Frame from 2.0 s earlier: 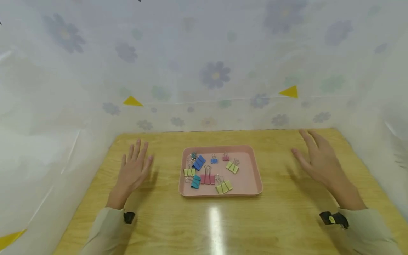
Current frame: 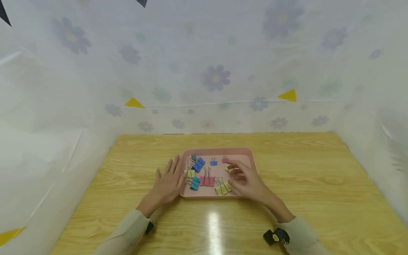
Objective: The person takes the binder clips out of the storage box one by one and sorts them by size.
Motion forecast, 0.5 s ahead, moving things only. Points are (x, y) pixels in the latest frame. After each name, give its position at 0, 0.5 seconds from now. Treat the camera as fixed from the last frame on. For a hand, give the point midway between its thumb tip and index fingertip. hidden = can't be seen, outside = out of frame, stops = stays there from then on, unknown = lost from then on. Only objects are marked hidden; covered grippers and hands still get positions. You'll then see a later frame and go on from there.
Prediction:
right hand: (228, 170) (223, 180)

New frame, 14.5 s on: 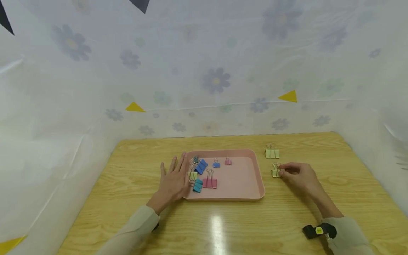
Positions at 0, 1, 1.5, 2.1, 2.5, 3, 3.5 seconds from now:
right hand: (280, 170) (280, 171) (288, 161) (272, 164) (255, 166) (239, 161) (232, 160)

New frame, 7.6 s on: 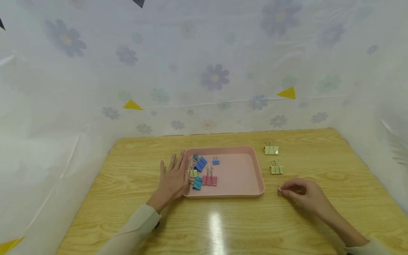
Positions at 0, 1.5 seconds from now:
right hand: (283, 190) (283, 176)

